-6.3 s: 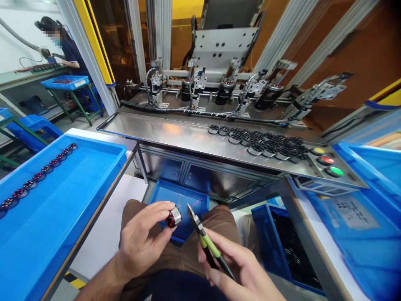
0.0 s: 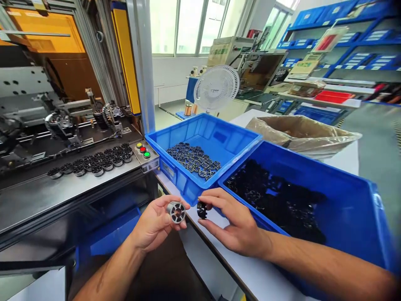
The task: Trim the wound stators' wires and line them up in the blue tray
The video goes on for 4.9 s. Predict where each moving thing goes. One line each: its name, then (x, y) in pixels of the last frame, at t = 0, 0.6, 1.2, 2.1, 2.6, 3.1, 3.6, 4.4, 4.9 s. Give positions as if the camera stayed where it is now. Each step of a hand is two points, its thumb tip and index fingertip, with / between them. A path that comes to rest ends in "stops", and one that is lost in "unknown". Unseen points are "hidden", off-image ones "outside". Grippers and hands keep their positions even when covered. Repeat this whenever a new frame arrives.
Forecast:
silver stator core: (177, 212) (189, 215) (192, 217) (188, 212) (190, 201) (178, 211) (176, 212) (195, 219) (193, 218)
black plastic insulator cap: (202, 209) (198, 219) (200, 219) (198, 218) (191, 206) hidden hidden (190, 218) (187, 218)
left hand: (174, 218)/(182, 201) (196, 229)/(193, 201) (203, 236)/(197, 205) (199, 226)/(194, 202) (189, 204)/(190, 191) (172, 215)/(187, 196) (169, 213)/(188, 202) (210, 242)/(204, 205) (208, 241)/(202, 205)
right hand: (203, 219)/(199, 203) (204, 225)/(200, 213) (202, 226)/(199, 210) (201, 224)/(199, 211) (232, 173)/(234, 174) (229, 184)/(230, 181) unknown

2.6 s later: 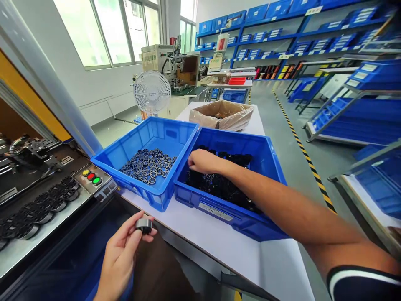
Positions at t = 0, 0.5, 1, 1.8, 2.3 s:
silver stator core: (143, 225) (125, 250) (122, 253) (146, 247) (143, 249)
black plastic insulator cap: (145, 231) hidden hidden (141, 250) (137, 251)
left hand: (141, 230)/(143, 213) (116, 260)/(136, 223) (111, 262)/(136, 231) (164, 266)/(151, 227) (162, 265)/(147, 230)
right hand: (182, 173)/(184, 173) (188, 181)/(189, 176) unknown

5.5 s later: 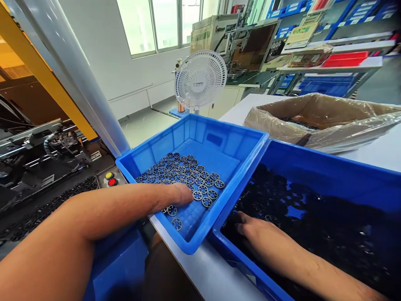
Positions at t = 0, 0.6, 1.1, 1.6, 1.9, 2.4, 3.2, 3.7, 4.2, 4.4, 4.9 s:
black plastic insulator cap: hidden hidden hidden (215, 236) outside outside outside outside outside outside outside
left hand: (190, 208)/(191, 202) (195, 205)/(195, 199) (187, 179)/(183, 181) outside outside outside outside outside outside outside outside
right hand: (254, 234)/(241, 238) (248, 236)/(237, 240) (237, 228)/(234, 235) (222, 240)/(214, 229) outside outside outside outside outside outside outside

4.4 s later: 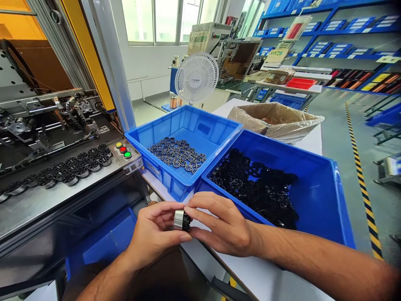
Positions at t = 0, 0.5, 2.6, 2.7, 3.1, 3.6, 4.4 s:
silver stator core: (179, 219) (180, 222) (154, 212) (154, 211) (153, 211) (145, 218) (146, 251)
black plastic insulator cap: hidden hidden hidden hidden hidden (211, 216) (154, 254)
left hand: (193, 244)/(184, 207) (193, 247)/(186, 208) (144, 206)/(161, 198) (144, 204)/(161, 197) (144, 205)/(161, 197) (136, 217)/(151, 198) (158, 278)/(151, 233)

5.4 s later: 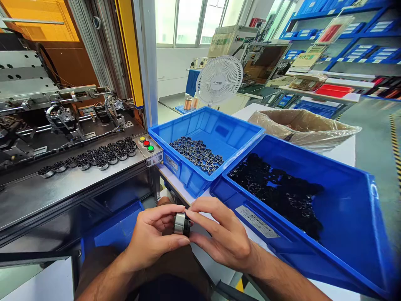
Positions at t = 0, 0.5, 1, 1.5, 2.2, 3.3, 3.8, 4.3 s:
silver stator core: (180, 223) (180, 229) (177, 225) (176, 224) (177, 228) (181, 239) (180, 246) (182, 242)
black plastic insulator cap: (187, 226) (187, 232) (183, 231) (181, 231) (182, 235) (183, 247) (181, 254) (183, 252)
left hand: (191, 245)/(186, 210) (190, 251)/(187, 213) (186, 241)/(184, 205) (182, 238)/(187, 210) (186, 242)/(188, 215) (181, 253)/(180, 214) (179, 257)/(182, 232) (179, 250)/(174, 221)
right hand: (193, 231)/(186, 214) (193, 238)/(188, 223) (193, 240)/(186, 226) (187, 239)/(184, 227) (189, 242)/(183, 227) (190, 252)/(182, 231) (188, 258)/(183, 242) (187, 255)/(183, 231)

